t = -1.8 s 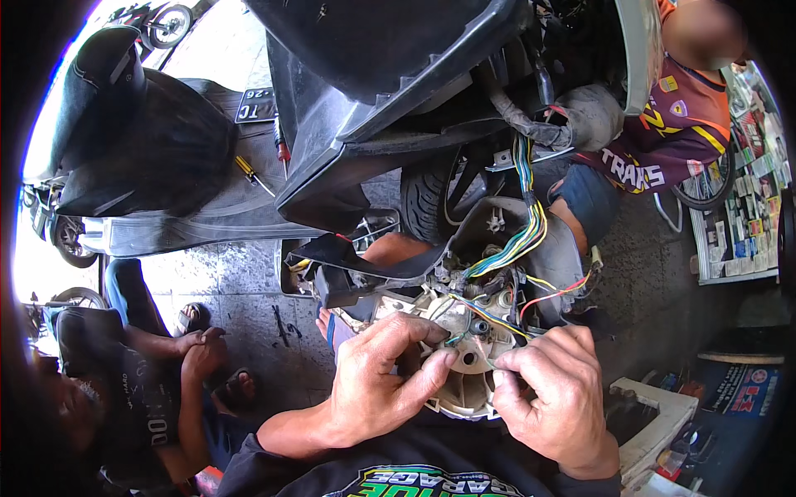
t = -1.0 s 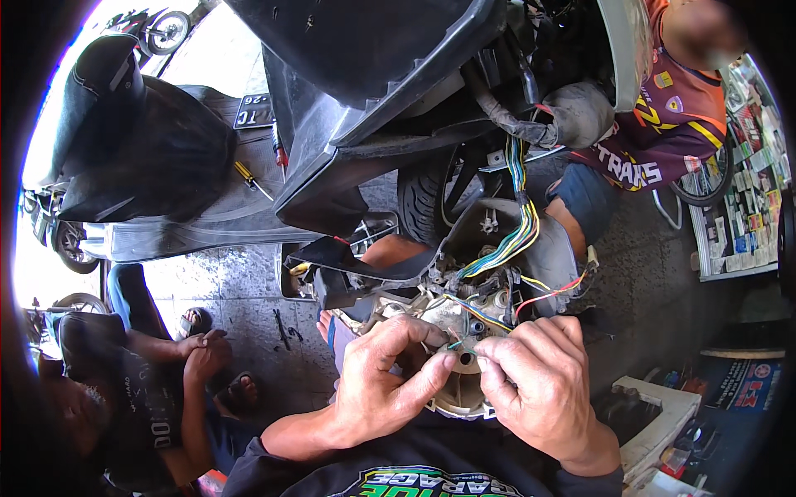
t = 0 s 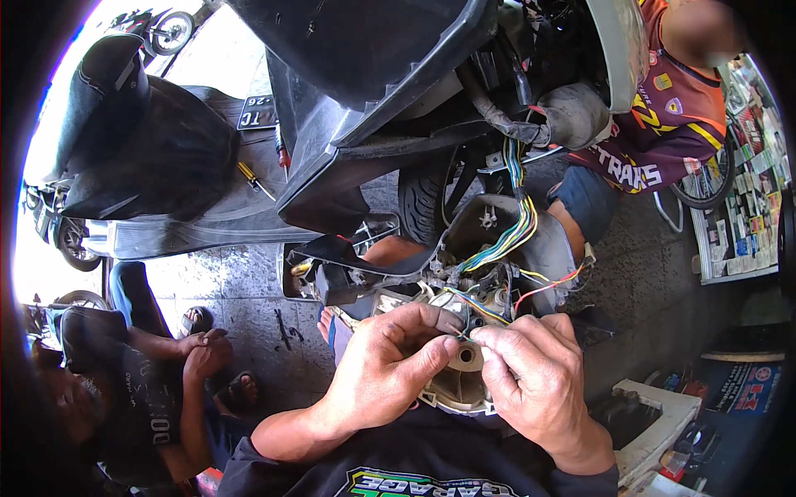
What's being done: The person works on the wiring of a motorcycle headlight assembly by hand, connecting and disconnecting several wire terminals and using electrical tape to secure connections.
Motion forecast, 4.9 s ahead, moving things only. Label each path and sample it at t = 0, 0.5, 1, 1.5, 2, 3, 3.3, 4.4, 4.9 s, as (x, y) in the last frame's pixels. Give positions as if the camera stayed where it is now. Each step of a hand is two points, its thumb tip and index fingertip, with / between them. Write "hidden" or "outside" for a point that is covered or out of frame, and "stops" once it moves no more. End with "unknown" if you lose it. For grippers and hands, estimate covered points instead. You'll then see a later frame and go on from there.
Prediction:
thin green wire: (463, 335) (460, 346) (456, 345) (461, 351) (465, 351) (461, 360) (464, 359) (472, 360) (474, 363)
left hand: (457, 342)/(459, 331) (450, 349)/(451, 344) (450, 355)/(446, 342) (447, 363)/(456, 347) (457, 350)/(464, 351) (454, 350)/(452, 356) (456, 357)/(454, 362) (463, 370)/(465, 355) (458, 375)/(467, 356)
right hand: (489, 355)/(481, 333) (477, 358)/(476, 341) (474, 351)/(478, 339) (476, 350)/(482, 337) (476, 352)/(478, 339) (462, 370)/(473, 351) (469, 366)/(480, 355) (482, 365)/(484, 353) (485, 362)/(472, 369)

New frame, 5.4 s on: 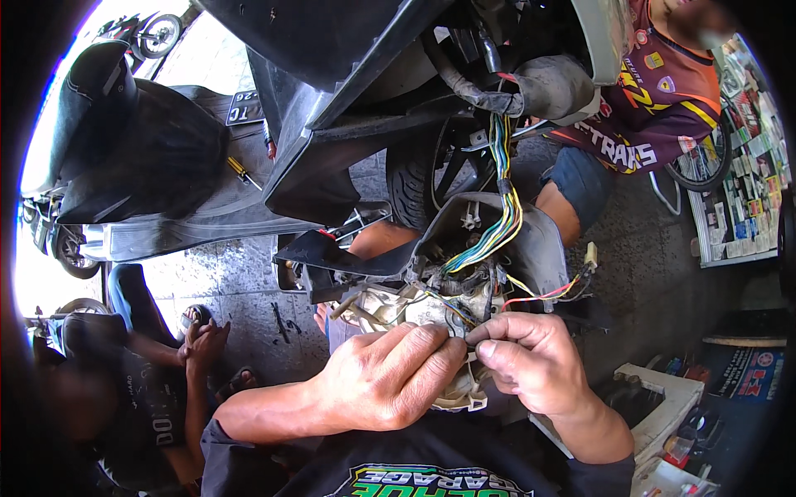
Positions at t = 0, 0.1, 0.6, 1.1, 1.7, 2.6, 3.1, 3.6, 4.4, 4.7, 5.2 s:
thin green wire: (470, 347) (468, 348) (461, 349) (466, 347) (476, 348) (499, 342) (492, 336) (484, 338) (483, 334) (487, 333) (498, 331)
left hand: (441, 358)/(451, 339) (437, 360)/(450, 340) (449, 345)/(448, 355) (456, 350)/(451, 343) (462, 362)/(469, 346) (471, 352)/(477, 334) (478, 350)/(482, 331) (463, 349)/(476, 322) (464, 341)/(474, 321) stops
right hand: (482, 346)/(466, 345) (476, 350)/(464, 344) (467, 359)/(467, 346) (465, 355)/(472, 344) (484, 345)/(492, 328) (495, 351)/(512, 337) (507, 343)/(498, 329) (496, 337)/(485, 340) (494, 333)/(495, 322) (491, 332)/(493, 330) (490, 345)/(488, 329)

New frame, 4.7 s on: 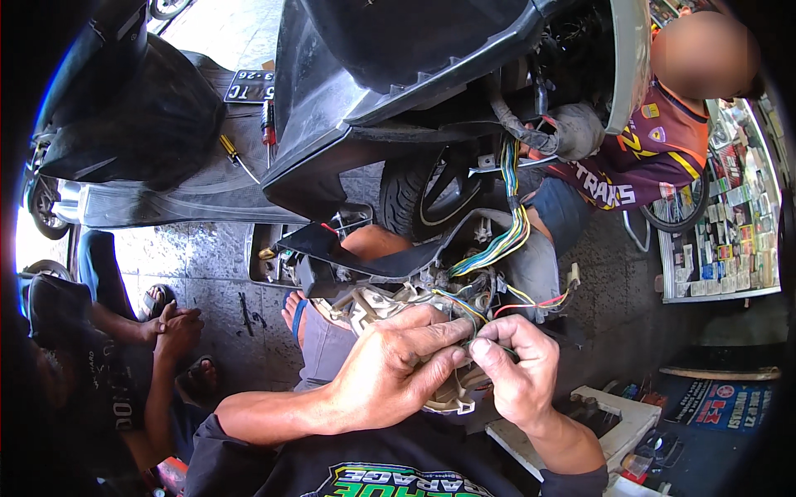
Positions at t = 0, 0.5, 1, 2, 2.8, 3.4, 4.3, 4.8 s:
left hand: (456, 357)/(467, 329) (459, 351)/(461, 327) (459, 348)/(462, 321) (454, 352)/(462, 323) (452, 358)/(458, 328) (452, 354)/(459, 323) (432, 382)/(437, 346) (431, 395)/(434, 353)
right hand: (477, 342)/(478, 341) (476, 354)/(480, 338) (474, 340)/(478, 334) (478, 348)/(484, 323) (477, 343)/(469, 346) (475, 342)/(482, 332) (460, 354)/(462, 341) (465, 349)/(470, 337)

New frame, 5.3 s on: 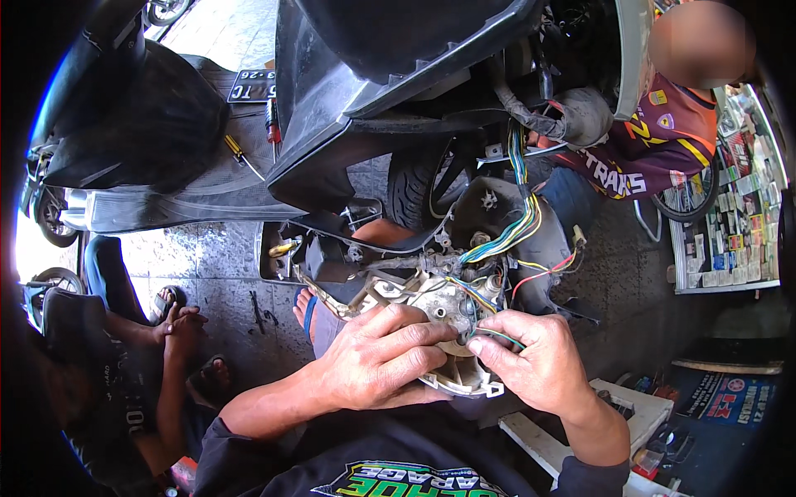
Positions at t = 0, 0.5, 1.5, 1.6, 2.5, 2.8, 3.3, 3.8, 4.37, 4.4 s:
thin green wire: (493, 332) (514, 353) stops
roll of black electrical tape: hidden hidden hidden hidden (309, 258) (296, 268) (425, 314) (477, 294) (481, 305) (478, 309)
left hand: (441, 391)/(442, 356) (377, 370)/(356, 343) (225, 243)/(237, 244) (227, 255)/(238, 258) (315, 256)/(311, 251) (301, 293)/(297, 282) (416, 355)/(380, 275) (463, 304)/(472, 261) (465, 309)/(487, 283) (465, 313)/(483, 289)
right hand: (476, 341)/(477, 330) (631, 344)/(622, 333) (521, 355)/(521, 362) (523, 359)/(522, 365) (566, 351)/(559, 356) (676, 343)/(663, 337) (450, 348)/(431, 320) (473, 332)/(493, 309) (489, 318)/(494, 297) (491, 311)/(496, 289)

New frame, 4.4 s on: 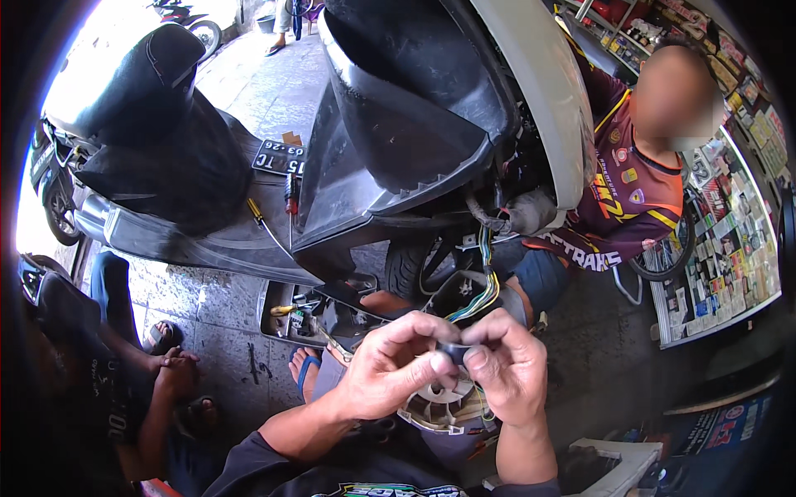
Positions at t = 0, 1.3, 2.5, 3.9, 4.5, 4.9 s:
roll of black electrical tape: (453, 354) (451, 354) (519, 352) hidden hidden hidden
short strip of black electrical tape: hidden hidden hidden (317, 230) (382, 373) (442, 450)
left hand: (443, 355)/(456, 340) (456, 381)/(454, 362) (493, 343)/(481, 328) (307, 247)/(332, 232) (375, 410)/(396, 339) (416, 463)/(456, 424)
right hand: (462, 355)/(467, 341) (480, 366)/(493, 362) (483, 377)/(513, 346) (590, 368)/(586, 368) (612, 377)/(609, 375) (438, 467)/(434, 423)

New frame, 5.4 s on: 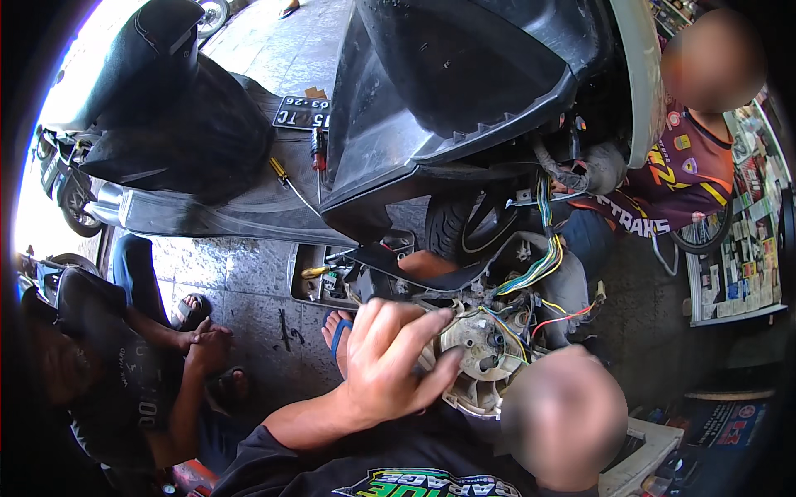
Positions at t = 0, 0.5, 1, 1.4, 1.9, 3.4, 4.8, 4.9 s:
short strip of black electrical tape: (483, 391) (473, 339) (466, 351) (458, 339) stops
left hand: (449, 350)/(447, 312) (444, 340)/(448, 326) (426, 346)/(428, 312) (429, 354)/(442, 336) (436, 353)/(438, 341) (427, 351)/(434, 338) (440, 364)/(444, 351) (440, 364)/(442, 349)
right hand: (536, 389)/(539, 381) (477, 354)/(471, 347) (472, 361)/(461, 356) (463, 344)/(449, 354) (454, 345)/(448, 348) (456, 341)/(446, 353) (458, 340)/(446, 338) (456, 340)/(444, 337)

